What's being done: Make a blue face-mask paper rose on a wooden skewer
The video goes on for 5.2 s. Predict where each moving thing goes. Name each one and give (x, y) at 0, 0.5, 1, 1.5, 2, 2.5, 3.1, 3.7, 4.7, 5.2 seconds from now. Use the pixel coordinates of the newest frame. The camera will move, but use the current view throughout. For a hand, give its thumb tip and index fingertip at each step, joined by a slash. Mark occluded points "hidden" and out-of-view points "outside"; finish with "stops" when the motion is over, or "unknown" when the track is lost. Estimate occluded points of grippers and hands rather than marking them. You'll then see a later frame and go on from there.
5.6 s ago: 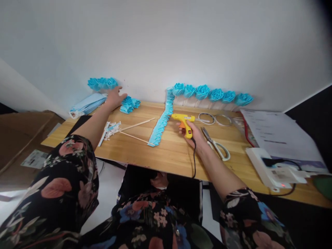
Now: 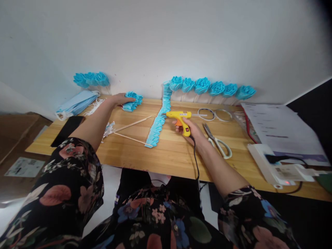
pair of wooden skewers: (132, 124) (132, 124) (132, 124) (132, 124) (132, 124) (132, 124) (130, 124) (128, 121) (88, 124) (96, 138)
left hand: (138, 102)/(134, 101) (139, 102)/(133, 98) (131, 96)/(128, 88) (149, 108)/(153, 108) (148, 107)/(151, 107) (140, 118)/(143, 116) (131, 126)/(135, 121) (128, 124)/(135, 123) (92, 127)/(94, 124) (101, 135)/(105, 131)

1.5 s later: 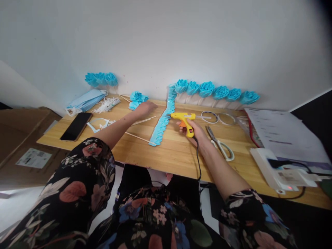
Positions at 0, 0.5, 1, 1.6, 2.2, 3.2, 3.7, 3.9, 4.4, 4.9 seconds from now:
pair of wooden skewers: (138, 123) (138, 123) (138, 123) (137, 121) (135, 118) (98, 119) (104, 132) (100, 133) (102, 133) (113, 132)
left hand: (154, 108)/(158, 108) (153, 107)/(156, 107) (146, 117)/(149, 115) (136, 124)/(140, 120) (133, 123)/(140, 122) (100, 123)/(102, 120) (108, 131)/(111, 127) (105, 131)/(108, 127) (108, 132)/(111, 129) (125, 134)/(127, 126)

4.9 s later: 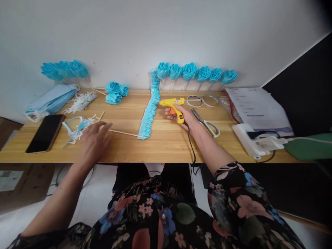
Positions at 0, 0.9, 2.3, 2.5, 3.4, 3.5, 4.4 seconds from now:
single wooden skewer: (124, 133) (139, 115) (139, 118) stops
left hand: (110, 133)/(111, 124) (140, 114)/(141, 115) (140, 117)/(140, 118) (140, 117)/(140, 119) (144, 114)/(144, 118) stops
right hand: (173, 103)/(170, 106) (177, 107)/(174, 109) (172, 108)/(172, 119) (174, 106)/(172, 115) (175, 100)/(168, 109) (176, 99)/(167, 109) (181, 98)/(174, 104)

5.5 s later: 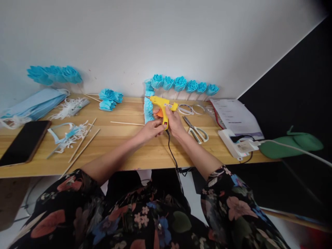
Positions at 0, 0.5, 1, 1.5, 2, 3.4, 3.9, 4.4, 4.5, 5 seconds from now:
yellow hot glue gun: (163, 105) (161, 110) (169, 107) (167, 111) (171, 116) (174, 105) (172, 108) stops
left hand: (168, 126)/(162, 131) (167, 126)/(162, 132) (160, 118)/(158, 130) (137, 121)/(137, 123) (137, 125)/(138, 124) (134, 119)/(136, 119) (134, 120)/(136, 121) stops
right hand: (165, 105)/(157, 111) (164, 108)/(151, 116) (171, 105)/(163, 112) (166, 108)/(163, 113) (170, 114)/(167, 122) (174, 101)/(169, 107) (173, 104)/(168, 109) (166, 112)/(166, 110) (168, 111)/(167, 109) (169, 109)/(166, 113)

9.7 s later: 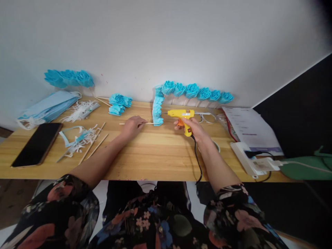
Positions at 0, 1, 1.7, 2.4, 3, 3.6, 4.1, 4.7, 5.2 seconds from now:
yellow hot glue gun: (183, 117) (183, 118) (183, 117) (185, 116) (186, 114) (190, 112) stops
pleated blue mask strip: (158, 106) (158, 106) (158, 108) (158, 107) (161, 116) (162, 115) (163, 117) (162, 116) (151, 112)
single wooden skewer: (142, 124) (141, 123) (142, 120) (141, 116) (147, 138) (145, 139) (145, 139) (145, 139) (143, 133)
left hand: (143, 123)/(147, 124) (145, 121)/(147, 122) (144, 119)/(147, 119) (141, 116)/(146, 115) (151, 139)/(149, 141) (151, 113)/(148, 117) (162, 112)/(157, 113) (161, 111)/(158, 113) (148, 106)/(148, 109)
right hand: (180, 118)/(176, 120) (179, 119)/(176, 125) (182, 118)/(178, 126) (185, 117)/(180, 120) (187, 114)/(182, 118) (190, 111)/(185, 115) stops

